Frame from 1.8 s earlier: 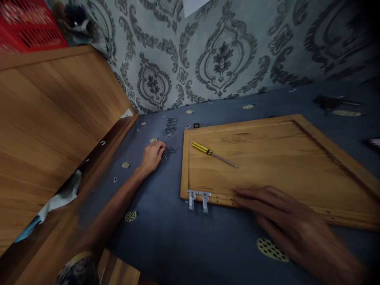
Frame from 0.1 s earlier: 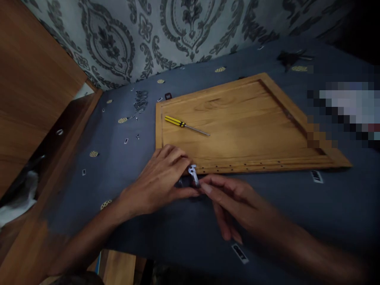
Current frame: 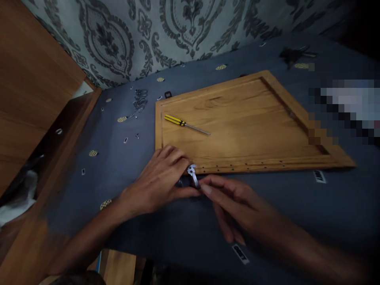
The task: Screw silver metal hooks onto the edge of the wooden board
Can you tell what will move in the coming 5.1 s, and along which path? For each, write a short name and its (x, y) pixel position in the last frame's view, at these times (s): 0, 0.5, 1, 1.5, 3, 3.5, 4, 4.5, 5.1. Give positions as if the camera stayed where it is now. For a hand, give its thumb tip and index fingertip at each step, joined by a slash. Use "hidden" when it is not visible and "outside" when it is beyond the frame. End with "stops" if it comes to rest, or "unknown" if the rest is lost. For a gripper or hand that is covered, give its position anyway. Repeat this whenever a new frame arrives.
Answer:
right hand: (193, 184)/(185, 193) (202, 189)/(189, 181) (215, 182)/(196, 175) (211, 185)/(194, 175) (216, 181)/(201, 175) (215, 187)/(194, 178) (218, 189)/(194, 180) (220, 189)/(192, 178) (214, 190)/(190, 181)

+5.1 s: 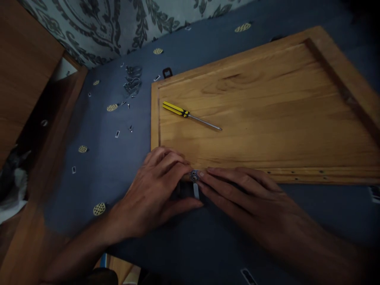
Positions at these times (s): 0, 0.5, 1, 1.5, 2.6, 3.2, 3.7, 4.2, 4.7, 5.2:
left hand: (204, 203)/(195, 176) (205, 203)/(195, 175) (197, 205)/(185, 169) (155, 154)/(154, 146) (188, 191)/(180, 158) (204, 203)/(190, 176) (204, 201)/(191, 177) (203, 199)/(192, 178) (204, 202)/(192, 179) (183, 180)/(180, 158)

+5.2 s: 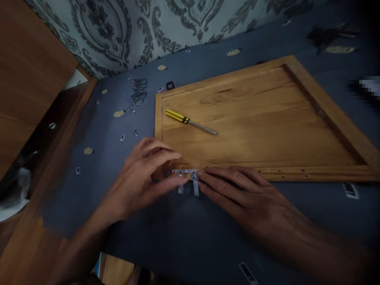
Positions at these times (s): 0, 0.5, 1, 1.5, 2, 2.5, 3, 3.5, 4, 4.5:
left hand: (185, 176)/(182, 158) (171, 157)/(178, 158) (162, 148)/(167, 148) (167, 153)/(172, 151) (196, 192)/(193, 169) (200, 197)/(195, 176) (200, 196)/(194, 177) (200, 198)/(192, 177) stops

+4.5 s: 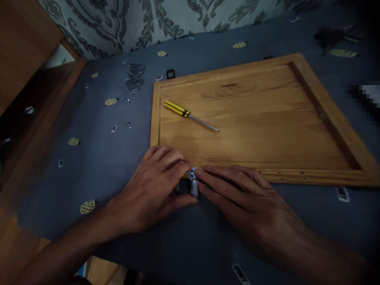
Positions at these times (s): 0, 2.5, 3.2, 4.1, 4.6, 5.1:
left hand: (200, 198)/(190, 177) (197, 198)/(186, 175) (197, 196)/(188, 175) (160, 146)/(161, 141) (106, 116)/(115, 115) (127, 127)/(133, 127)

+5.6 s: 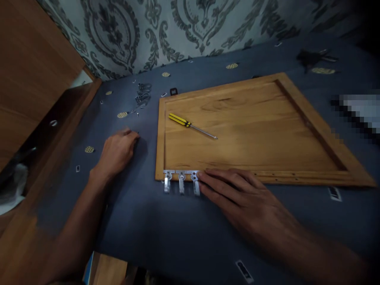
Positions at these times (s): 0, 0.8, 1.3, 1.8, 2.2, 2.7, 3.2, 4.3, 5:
small silver screw: hidden hidden (194, 158) (195, 165) (196, 171) hidden hidden hidden (196, 173)
left hand: (134, 139)/(139, 142) (159, 148)/(165, 149) (194, 154)/(196, 157) (194, 163)/(197, 168) (195, 167)/(197, 173) (194, 170)/(197, 176) (195, 172)/(198, 177) (198, 174)/(198, 178) (199, 186)/(191, 170)

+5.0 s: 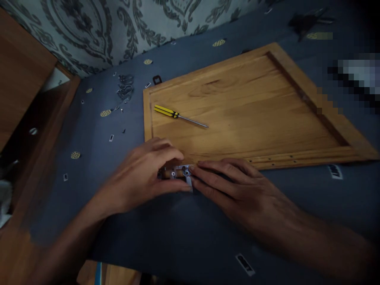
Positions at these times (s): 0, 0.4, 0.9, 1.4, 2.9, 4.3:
left hand: (191, 182)/(181, 165) (194, 195)/(180, 173) (195, 193)/(180, 175) (194, 194)/(178, 177) (192, 191)/(179, 177) (158, 122)/(161, 121)
right hand: (210, 189)/(188, 182) (209, 190)/(188, 181) (211, 187)/(188, 182) (214, 186)/(188, 179) (209, 186)/(186, 172) (208, 181)/(183, 171)

